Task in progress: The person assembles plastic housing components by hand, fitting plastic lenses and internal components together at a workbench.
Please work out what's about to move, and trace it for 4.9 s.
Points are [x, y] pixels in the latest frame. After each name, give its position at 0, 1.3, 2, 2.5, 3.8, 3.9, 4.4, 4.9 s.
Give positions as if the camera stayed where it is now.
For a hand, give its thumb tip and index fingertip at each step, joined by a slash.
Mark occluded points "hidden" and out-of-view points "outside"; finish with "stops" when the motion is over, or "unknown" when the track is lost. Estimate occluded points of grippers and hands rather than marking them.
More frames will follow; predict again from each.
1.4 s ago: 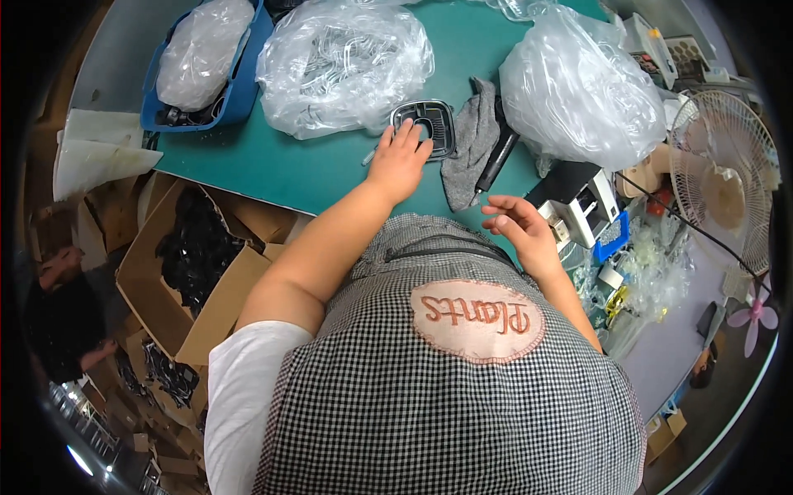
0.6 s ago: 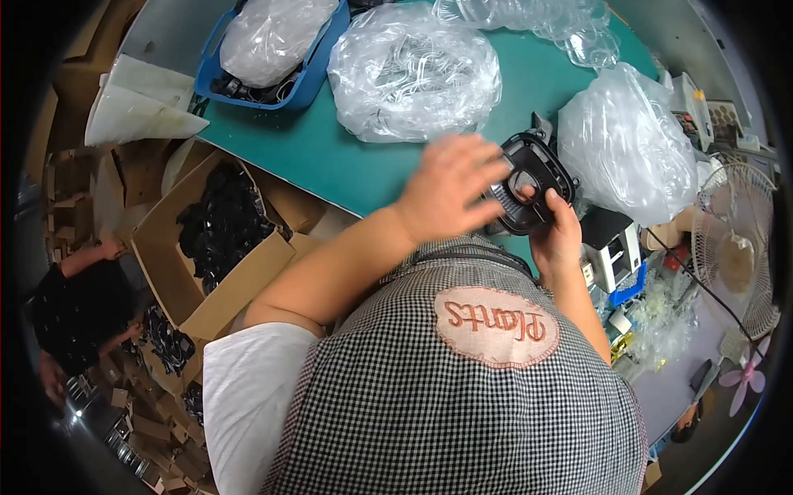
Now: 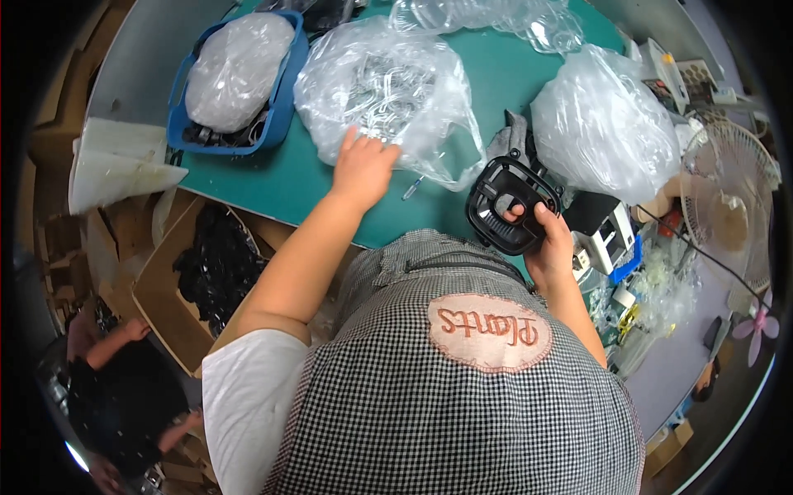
black square plastic housing: [513, 205] [564, 228] [535, 213] [499, 187] [410, 186] [407, 187] [428, 198] [461, 184]
left hand: [387, 167]/[394, 150] [548, 233]/[531, 200] [527, 220]/[507, 189] [479, 201]/[472, 181] [377, 210]/[376, 188] [378, 213]/[375, 195] [391, 222]/[382, 194] [416, 202]/[410, 173]
right hand: [539, 206]/[525, 194] [611, 231]/[600, 209] [624, 148]/[626, 146] [629, 151]/[629, 145] [623, 133]/[624, 121] [621, 129]/[622, 116] [611, 135]/[603, 124] [629, 145]/[627, 132]

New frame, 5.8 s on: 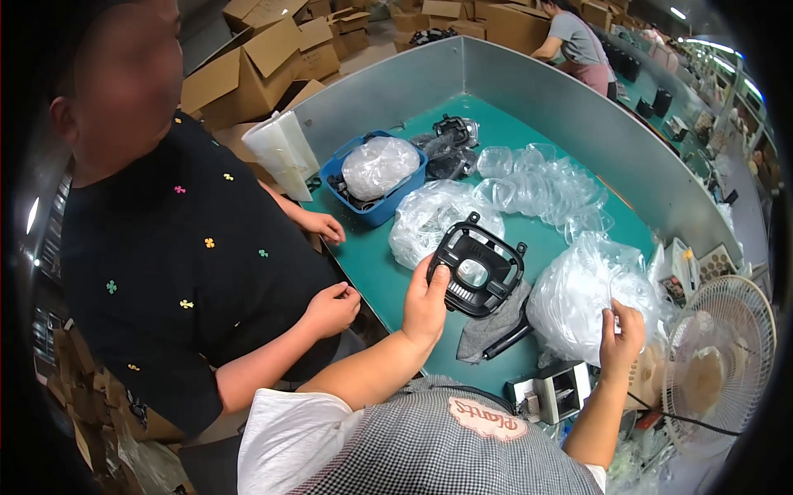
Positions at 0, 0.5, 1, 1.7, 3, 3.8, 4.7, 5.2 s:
black square plastic housing: [475, 270] [483, 290] [598, 346] [637, 384] [516, 324] [547, 415] [500, 317] [505, 311]
left hand: [440, 268]/[441, 252] [459, 282]/[468, 275] [578, 337]/[578, 315] [526, 321]/[527, 311] [533, 296]/[539, 301] [555, 401]/[556, 386] [468, 293]/[484, 297] [472, 287]/[492, 297]
right hand: [609, 313]/[615, 302] [594, 304]/[600, 296] [600, 365]/[602, 340] [651, 406]/[651, 382] [533, 410]/[553, 395] [543, 445]/[552, 420] [529, 319]/[515, 309] [528, 323]/[519, 308]

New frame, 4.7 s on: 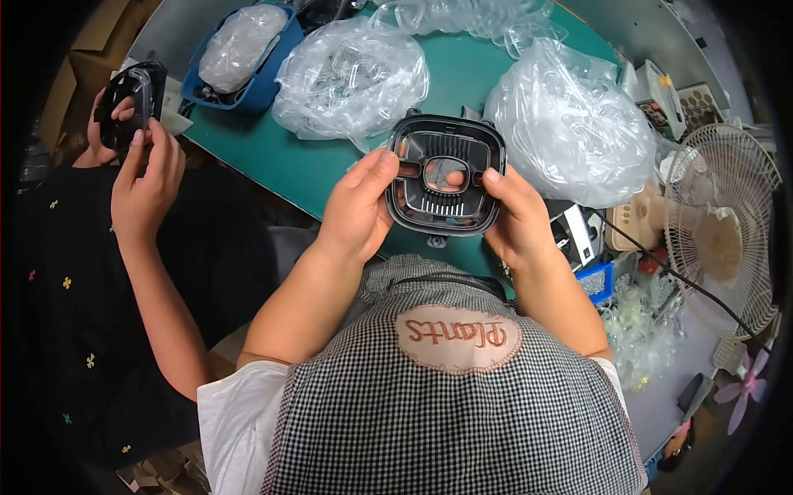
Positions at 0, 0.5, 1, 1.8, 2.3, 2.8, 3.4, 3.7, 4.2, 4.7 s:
black square plastic housing: [445, 174] [450, 164] [421, 145] [405, 141] [377, 159] [386, 170] [412, 159] [424, 151] [411, 158] [413, 161]
clear curved plastic lens strip: hidden hidden hidden hidden hidden [571, 134] [644, 152] [607, 167] [587, 182] [533, 215]
left hand: [383, 153]/[412, 151] [389, 142]/[427, 148] [368, 127]/[397, 120] [353, 124]/[384, 120] [321, 152]/[351, 143] [327, 160]/[357, 156] [350, 146]/[377, 138] [350, 143]/[386, 135] [334, 151]/[375, 143] [337, 151]/[382, 140]
right hand: [491, 170]/[465, 157] [491, 178]/[471, 155] [586, 157]/[593, 143] [584, 154]/[593, 145] [571, 168]/[576, 143] [567, 134]/[580, 128] [643, 154]/[636, 130] [591, 175]/[593, 145] [581, 183]/[579, 138] [517, 222]/[519, 185]

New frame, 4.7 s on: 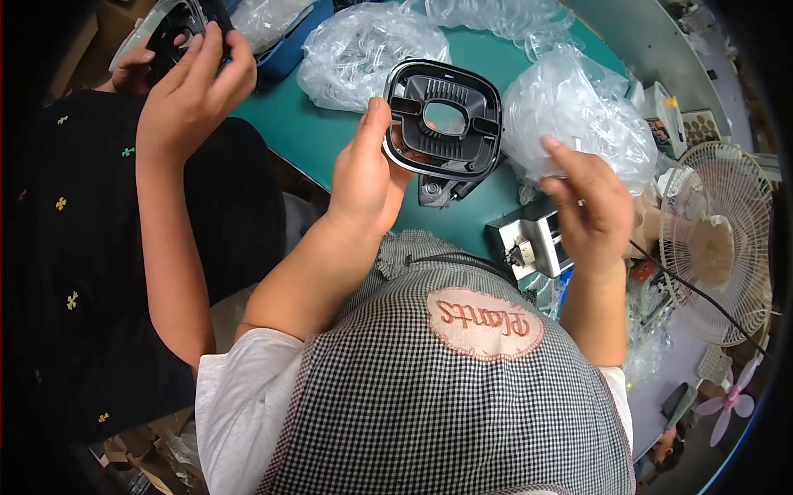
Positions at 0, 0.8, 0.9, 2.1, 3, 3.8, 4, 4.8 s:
black square plastic housing: [442, 120] [451, 117] [452, 116] [450, 121] [458, 125] stops
clear curved plastic lens strip: [555, 177] [437, 176] [436, 176] [449, 182] [448, 170] [459, 177] stops
left hand: [372, 98]/[415, 97] [373, 120]/[400, 94] [371, 120]/[399, 94] [370, 121]/[396, 95] [378, 134]/[382, 112] [450, 183]/[454, 167] [442, 182]/[446, 166] [439, 178]/[442, 160]
right hand: [538, 184]/[545, 145] [468, 191]/[452, 158] [470, 193]/[453, 158] [510, 198]/[539, 157] [493, 131]/[474, 124] [530, 130]/[483, 129] [533, 134]/[482, 125] [540, 133]/[484, 126]

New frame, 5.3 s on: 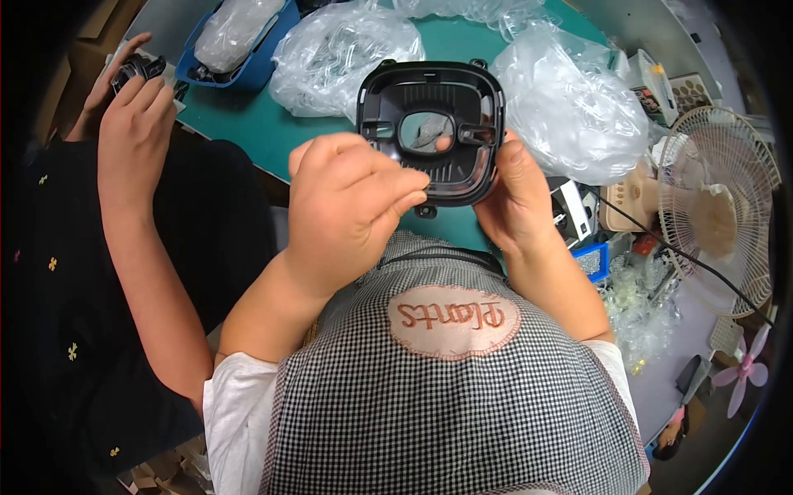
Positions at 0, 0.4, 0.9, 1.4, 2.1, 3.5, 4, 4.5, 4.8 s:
black square plastic housing: [429, 134] [432, 140] [434, 145] [435, 145] [448, 148] [448, 133] stops
clear curved plastic lens strip: [434, 191] [435, 196] [437, 205] [435, 210] [436, 215] [444, 197] [440, 197] stops
left hand: [414, 197]/[416, 179] [414, 205]/[420, 191] [418, 212]/[421, 198] [413, 212]/[419, 199] [368, 171]/[402, 146] [432, 176]/[424, 144] [424, 178]/[418, 137] stops
right hand: [520, 140]/[459, 122] [520, 154]/[463, 127] [519, 160]/[469, 130] [493, 191]/[470, 134] [496, 210]/[483, 135] [484, 186]/[476, 130] [482, 189]/[478, 126] [483, 188]/[476, 125] [487, 181]/[470, 128]

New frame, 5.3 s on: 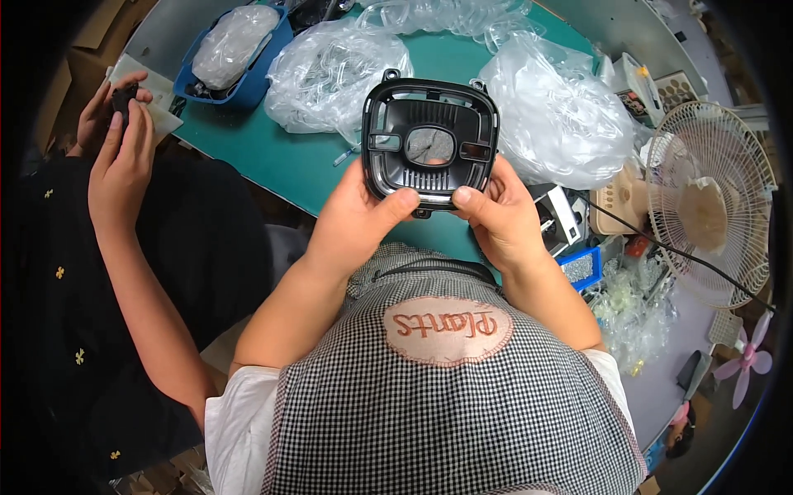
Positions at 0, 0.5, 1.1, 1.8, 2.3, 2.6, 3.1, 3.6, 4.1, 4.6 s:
black square plastic housing: [430, 145] [432, 153] [426, 141] [421, 120] [430, 117] [422, 116] [445, 114] [462, 135] [457, 127] [472, 153]
clear curved plastic lens strip: [429, 199] [431, 201] [431, 182] [430, 157] [435, 153] [430, 151] [465, 142] [486, 157] [487, 152] [511, 173]
clear curved plastic lens strip: hidden hidden hidden hidden hidden hidden hidden hidden [333, 80] [347, 90]
left hand: [408, 185]/[406, 157] [387, 155]/[409, 150] [399, 157]/[406, 150] [407, 143]/[404, 134] [412, 142]/[409, 129] [402, 139]/[407, 128] [345, 85]/[341, 83] [348, 78]/[334, 76] [333, 75]/[322, 79] [349, 85]/[349, 79]
right hand: [458, 192]/[453, 146] [475, 170]/[456, 157] [463, 157]/[450, 144] [453, 138]/[445, 128] [454, 134]/[454, 119] [458, 126]/[444, 117] [484, 115]/[467, 108] [502, 125]/[483, 125] [515, 116]/[475, 114] [528, 124]/[479, 125]

